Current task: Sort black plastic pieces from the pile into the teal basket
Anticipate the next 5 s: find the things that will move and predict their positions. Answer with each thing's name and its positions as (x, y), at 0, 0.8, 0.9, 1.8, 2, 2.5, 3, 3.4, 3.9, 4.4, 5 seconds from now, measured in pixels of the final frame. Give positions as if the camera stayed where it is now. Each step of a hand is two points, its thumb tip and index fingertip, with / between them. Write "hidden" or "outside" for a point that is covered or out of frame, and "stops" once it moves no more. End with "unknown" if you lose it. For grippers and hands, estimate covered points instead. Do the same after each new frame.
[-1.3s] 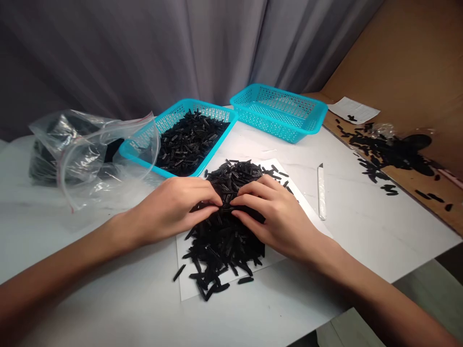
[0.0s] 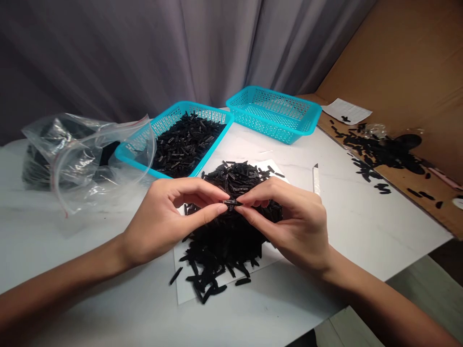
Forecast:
small bunch of black plastic pieces: (231, 203) (227, 206) (230, 207) (233, 205) (233, 205) (202, 158) hidden hidden hidden hidden hidden
small bunch of black plastic pieces: hidden hidden hidden hidden hidden hidden hidden (221, 213) (227, 214) (232, 206) (232, 205)
left hand: (226, 206)/(228, 199) (231, 198)/(229, 196) (233, 206)/(231, 202) (227, 206)/(229, 205) (225, 206)/(229, 202) (193, 161)/(195, 161) (208, 222)/(211, 221) (217, 211)/(221, 213) (221, 213)/(228, 213) (225, 212)/(225, 211) (225, 210)/(227, 204)
right hand: (239, 203)/(241, 208) (227, 213)/(231, 205) (230, 211)/(232, 212) (239, 205)/(236, 212) (239, 205)/(236, 212) (231, 206)/(227, 196) (232, 206)/(230, 204) (226, 215)/(222, 210) (228, 218)/(232, 213) (237, 207)/(238, 203) (239, 206)/(239, 213)

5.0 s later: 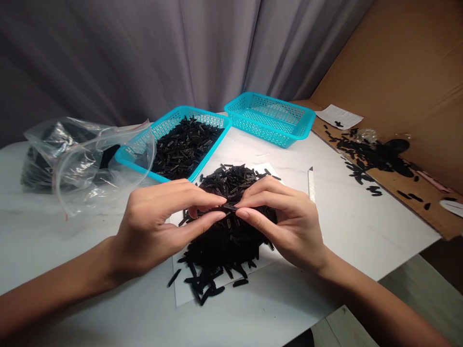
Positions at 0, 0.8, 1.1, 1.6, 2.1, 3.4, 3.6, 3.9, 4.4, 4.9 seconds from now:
small bunch of black plastic pieces: (230, 206) (229, 213) (185, 153) hidden hidden hidden hidden hidden hidden hidden
small bunch of black plastic pieces: hidden hidden hidden hidden hidden hidden (222, 212) (225, 207) (229, 205) (230, 203)
left hand: (222, 211)/(225, 205) (225, 217)/(224, 214) (182, 159)/(182, 159) (227, 218)/(224, 215) (226, 216)/(221, 212) (215, 212)/(218, 205) (220, 216)/(222, 212) (221, 208)/(225, 206) (223, 207)/(225, 209) (228, 206)/(226, 198)
right hand: (236, 208)/(236, 214) (232, 215)/(237, 211) (232, 210)/(236, 198) (229, 215)/(225, 208) (233, 215)/(231, 211) (229, 213)/(225, 210) (228, 210)/(226, 212) (232, 207)/(232, 208) (228, 208)/(230, 204) (228, 210)/(234, 202)

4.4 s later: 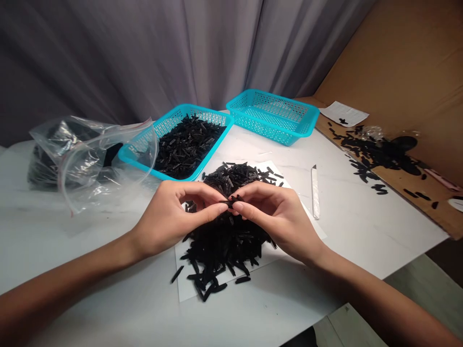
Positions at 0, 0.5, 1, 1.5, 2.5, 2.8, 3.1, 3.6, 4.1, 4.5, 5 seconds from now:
left hand: (226, 205)/(227, 206) (231, 204)/(229, 195) (229, 198)/(226, 191) (229, 200)/(224, 196) (230, 204)/(228, 194) (229, 205)/(228, 194) (230, 204)/(227, 193) (231, 205)/(229, 200) (230, 208)/(227, 202) (230, 209)/(228, 204) (229, 200)/(228, 200)
right hand: (230, 205)/(232, 202) (231, 208)/(237, 200) (232, 200)/(236, 202) (230, 202)/(234, 209) (233, 204)/(237, 219) (233, 204)/(239, 220) (234, 204)/(239, 220) (236, 203)/(240, 222) (237, 203)/(241, 219) (241, 195)/(229, 181) (234, 210)/(231, 202)

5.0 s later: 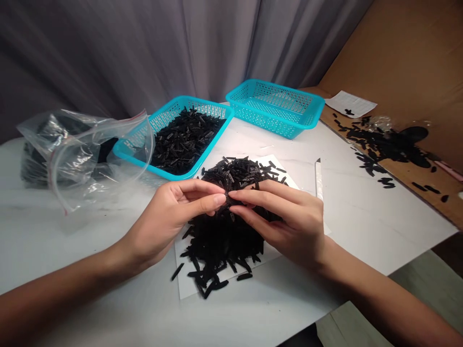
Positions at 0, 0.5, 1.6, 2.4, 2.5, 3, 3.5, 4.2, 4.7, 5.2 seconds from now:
left hand: (229, 196)/(229, 196) (230, 193)/(231, 205) (243, 199)/(232, 196) (227, 196)/(228, 195) (227, 197)/(227, 194) (229, 203)/(233, 199) (227, 202)/(230, 191) (228, 202)/(232, 193) (229, 201)/(223, 193) (231, 200)/(223, 191)
right hand: (235, 206)/(231, 198) (230, 208)/(235, 209) (238, 192)/(227, 198) (236, 193)/(245, 193) (239, 189)/(249, 191) (233, 197)/(236, 206) (236, 197)/(230, 194) (235, 198)/(232, 198) (233, 203)/(230, 198) (233, 210)/(231, 198)

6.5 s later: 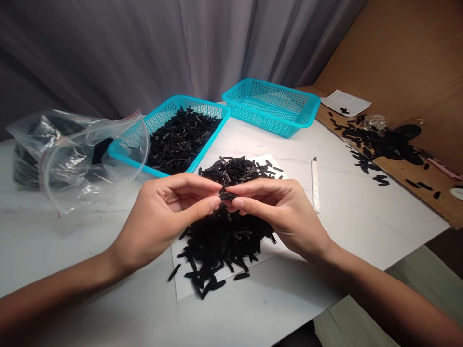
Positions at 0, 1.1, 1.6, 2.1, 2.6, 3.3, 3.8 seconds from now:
small bunch of black plastic pieces: (227, 196) (226, 197) (226, 198) (226, 198) (226, 202) stops
left hand: (226, 200)/(222, 190) (225, 201)/(226, 191) (225, 204)/(227, 189) (224, 206)/(224, 190) (225, 206)/(225, 195) (225, 198)/(228, 205) (224, 206)/(226, 206)
right hand: (229, 204)/(226, 191) (228, 200)/(224, 207) (229, 199)/(227, 211) (230, 201)/(228, 214) (230, 204)/(227, 214) (243, 220)/(222, 220) (245, 221)/(219, 221)

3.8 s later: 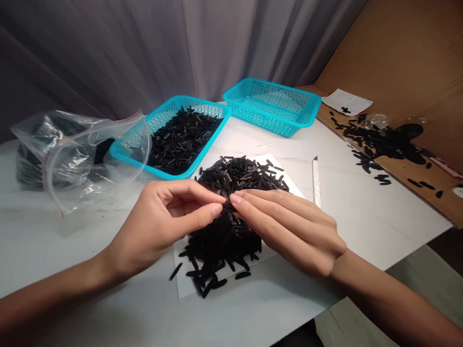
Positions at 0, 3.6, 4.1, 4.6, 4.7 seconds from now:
left hand: (225, 206)/(227, 206) (221, 204)/(218, 197) (217, 205)/(220, 194) (218, 209)/(222, 204) (217, 206)/(220, 204)

